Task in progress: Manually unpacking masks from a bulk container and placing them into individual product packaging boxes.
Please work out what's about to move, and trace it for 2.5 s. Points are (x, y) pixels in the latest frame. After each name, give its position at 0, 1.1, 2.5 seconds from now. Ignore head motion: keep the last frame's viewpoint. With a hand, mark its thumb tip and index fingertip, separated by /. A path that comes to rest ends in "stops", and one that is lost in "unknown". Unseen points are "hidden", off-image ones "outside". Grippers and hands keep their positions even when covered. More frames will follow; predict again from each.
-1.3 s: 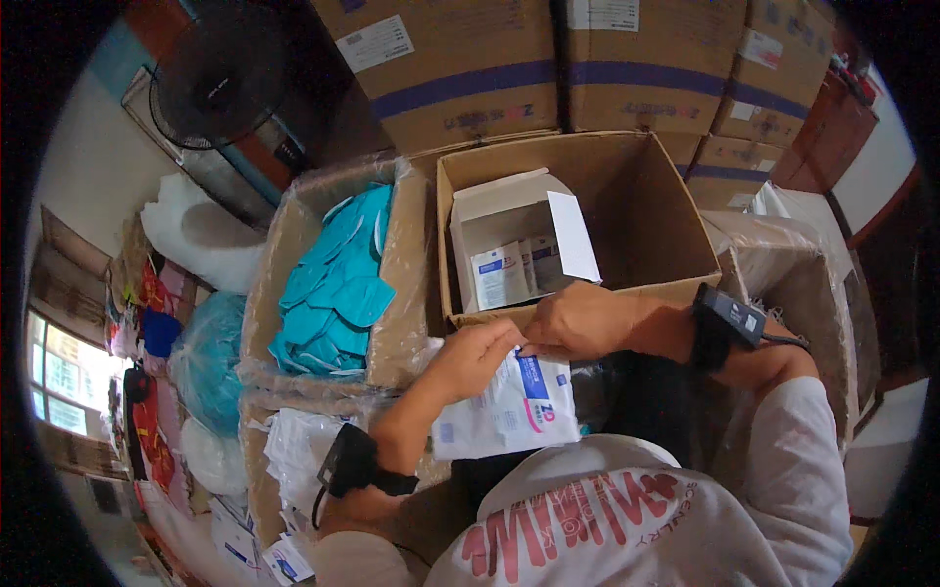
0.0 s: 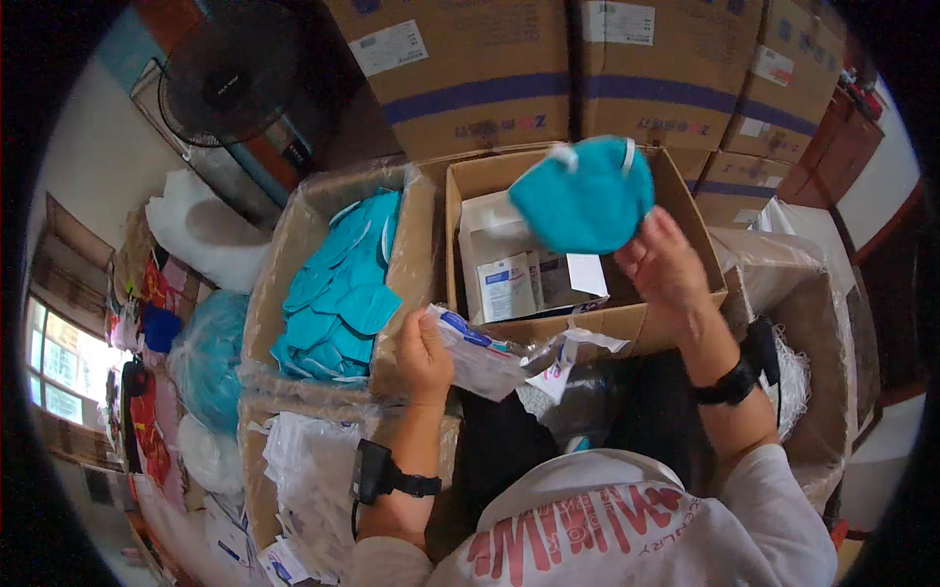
white plastic mask wrapper: (482, 360) (501, 375) (353, 485)
teal folded mask: (585, 197) (587, 408) (604, 381)
left hand: (427, 317)/(427, 312) (473, 332)/(473, 323) (352, 445)/(355, 451)
right hand: (653, 214)/(637, 208) (526, 374)/(530, 361) (577, 308)/(568, 317)

